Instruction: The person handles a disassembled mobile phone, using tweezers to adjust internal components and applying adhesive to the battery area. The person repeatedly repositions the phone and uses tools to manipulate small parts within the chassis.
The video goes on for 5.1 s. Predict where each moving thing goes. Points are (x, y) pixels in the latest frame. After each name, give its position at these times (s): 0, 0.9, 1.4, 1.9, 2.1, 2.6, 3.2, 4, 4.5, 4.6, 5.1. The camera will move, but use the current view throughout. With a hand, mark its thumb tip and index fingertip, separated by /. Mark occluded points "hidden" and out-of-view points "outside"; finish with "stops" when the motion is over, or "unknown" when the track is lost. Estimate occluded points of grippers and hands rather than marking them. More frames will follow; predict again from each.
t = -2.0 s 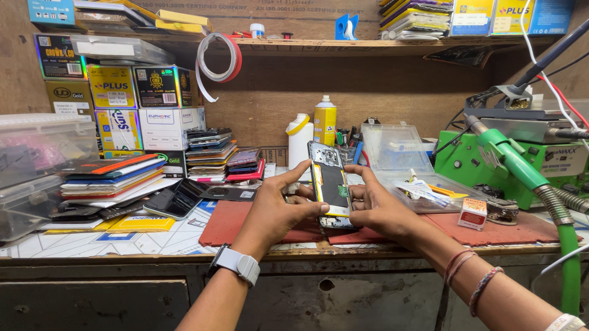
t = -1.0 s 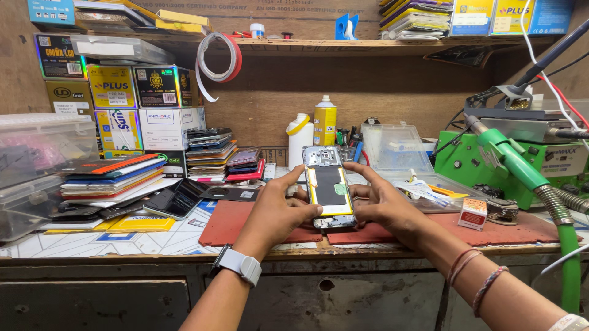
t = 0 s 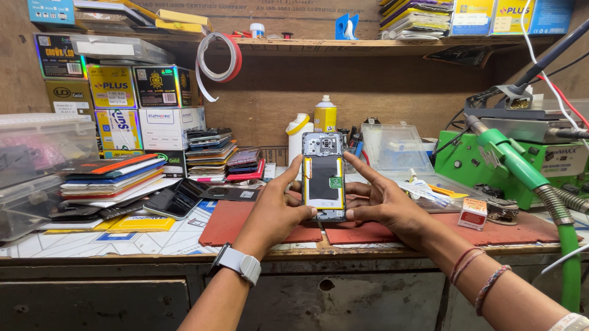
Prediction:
disassembled smartphone with exposed battery: (324, 177) (324, 177) (324, 176) (324, 176) (324, 176) (326, 180) (327, 180) (327, 180) (336, 185) stops
left hand: (314, 214)/(301, 153) (314, 214)/(302, 154) (315, 215)/(302, 155) (315, 215)/(302, 154) (316, 215)/(302, 154) (319, 216)/(303, 159) (318, 213)/(305, 159) (318, 214)/(305, 158) (322, 219)/(314, 159) stops
right hand: (348, 217)/(346, 154) (349, 217)/(347, 153) (352, 215)/(346, 152) (352, 215)/(348, 152) (353, 215)/(348, 152) (344, 209)/(346, 156) (344, 210)/(346, 156) (348, 210)/(346, 156) (351, 189)/(357, 165) stops

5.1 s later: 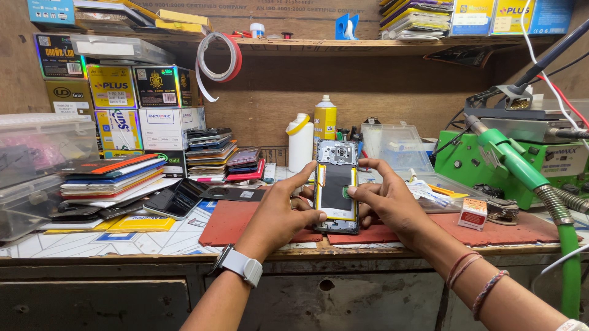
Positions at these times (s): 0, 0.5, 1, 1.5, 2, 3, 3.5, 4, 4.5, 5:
right hand: (351, 190)/(356, 168) (349, 191)/(350, 178) (349, 192)/(351, 179) (355, 190)/(354, 176) (353, 194)/(354, 177) (350, 195)/(351, 180) stops

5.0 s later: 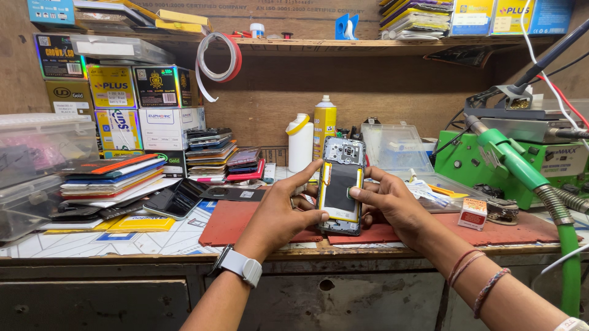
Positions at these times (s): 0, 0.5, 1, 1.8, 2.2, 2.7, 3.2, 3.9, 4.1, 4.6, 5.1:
disassembled smartphone with exposed battery: (341, 186) (340, 186) (340, 186) (331, 193) (295, 171) (286, 174) (289, 175) stops
left hand: (327, 221)/(321, 158) (326, 220)/(320, 159) (326, 219)/(321, 158) (327, 206)/(310, 165) (296, 180)/(286, 166) (287, 179)/(271, 163) (287, 177)/(278, 163) (291, 187)/(278, 161) stops
right hand: (351, 190)/(350, 182) (356, 197)/(351, 180) (350, 199)/(348, 183) (346, 201)/(337, 183) (373, 183)/(366, 177) (375, 189)/(370, 191) (367, 198)/(369, 198) (367, 200)/(372, 203) (367, 200)/(373, 204) (364, 189)/(368, 189) (338, 190)/(327, 188)

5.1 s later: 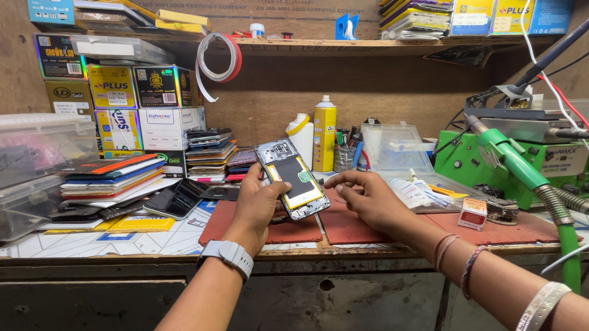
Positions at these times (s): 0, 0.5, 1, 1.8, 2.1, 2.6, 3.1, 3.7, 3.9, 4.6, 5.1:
disassembled smartphone with exposed battery: (292, 178) (291, 179) (297, 179) (278, 163) (301, 173) (299, 174) (299, 176) (287, 177) (287, 178) (306, 181) (313, 182)
left hand: (288, 185)/(276, 161) (287, 184)/(277, 163) (293, 189)/(283, 161) (274, 165)/(271, 154) (300, 180)/(286, 150) (300, 180)/(256, 149) (294, 179)/(256, 150) (283, 178)/(245, 153) (282, 179)/(245, 154) (296, 177)/(268, 149) (296, 176)/(282, 151)
right hand: (339, 190)/(327, 188) (341, 194)/(332, 199) (340, 191)/(331, 191) (337, 194)/(332, 197) (336, 192)/(330, 195) (338, 192)/(332, 194) (341, 190)/(334, 189) (345, 201)/(343, 203) (341, 208)/(345, 210) (330, 204)/(327, 190) (337, 206)/(332, 192)

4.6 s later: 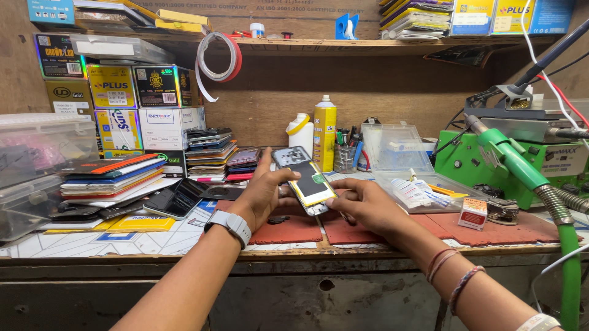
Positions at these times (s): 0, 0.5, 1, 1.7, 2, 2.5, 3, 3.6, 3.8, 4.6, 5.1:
disassembled smartphone with exposed battery: (306, 180) (313, 181) (302, 184) (281, 174) (288, 175) (290, 177) (292, 176) (294, 175) stops
left hand: (295, 176)/(268, 149) (295, 175)/(282, 151) (298, 172)/(294, 165) (274, 163)/(271, 161) (284, 165)/(282, 163) (284, 166)/(283, 163) (287, 164)/(287, 161) (290, 165)/(290, 158) (291, 164)/(291, 158) stops
right hand: (329, 204)/(327, 189) (336, 205)/(332, 192) (333, 208)/(326, 193) (341, 213)/(354, 214) (347, 214)/(352, 215) (347, 197)/(351, 205) (332, 190)/(328, 185) (326, 185)/(323, 183) (323, 185)/(321, 182) (325, 183)/(323, 182) (328, 179)/(326, 180)

